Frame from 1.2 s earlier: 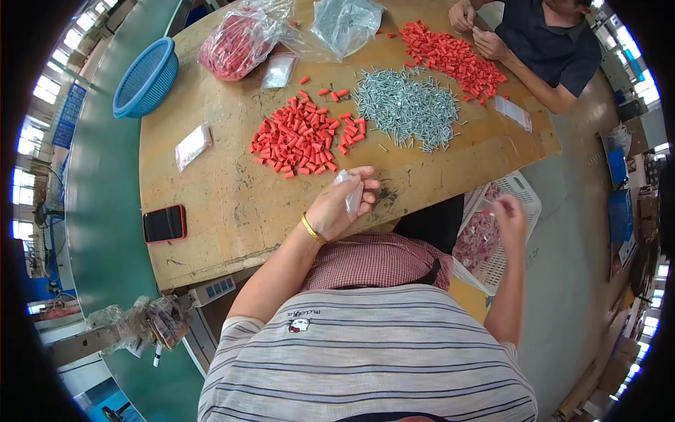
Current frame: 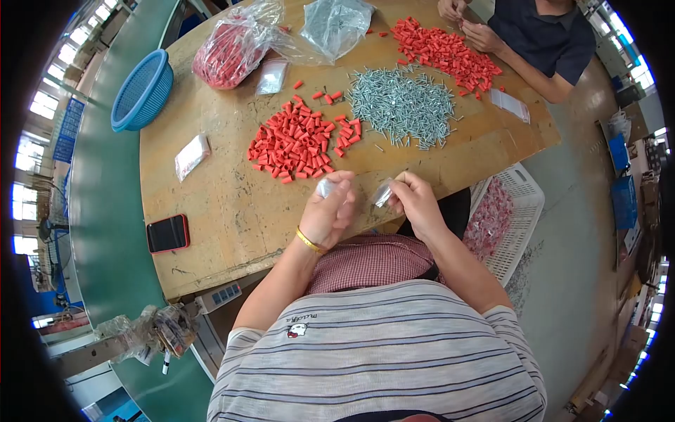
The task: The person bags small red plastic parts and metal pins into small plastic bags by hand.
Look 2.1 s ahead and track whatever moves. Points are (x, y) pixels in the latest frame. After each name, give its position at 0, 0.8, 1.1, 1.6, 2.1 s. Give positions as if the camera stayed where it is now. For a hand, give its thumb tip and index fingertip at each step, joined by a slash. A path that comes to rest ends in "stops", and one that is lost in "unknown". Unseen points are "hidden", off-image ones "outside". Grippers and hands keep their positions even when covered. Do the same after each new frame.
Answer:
bunch of small clear plastic bags: (326, 189) (341, 195) stops
single small clear plastic bag: (383, 193) (373, 190) (372, 193) (367, 185) (365, 193)
left hand: (341, 181)/(348, 182) (362, 191)/(357, 192) (365, 191)/(363, 190) (361, 192)/(353, 190) (355, 191)/(352, 189)
right hand: (390, 182)/(389, 191) (386, 181)/(378, 177) (378, 184)/(369, 179) (378, 186)/(383, 178) (374, 192)/(381, 192)

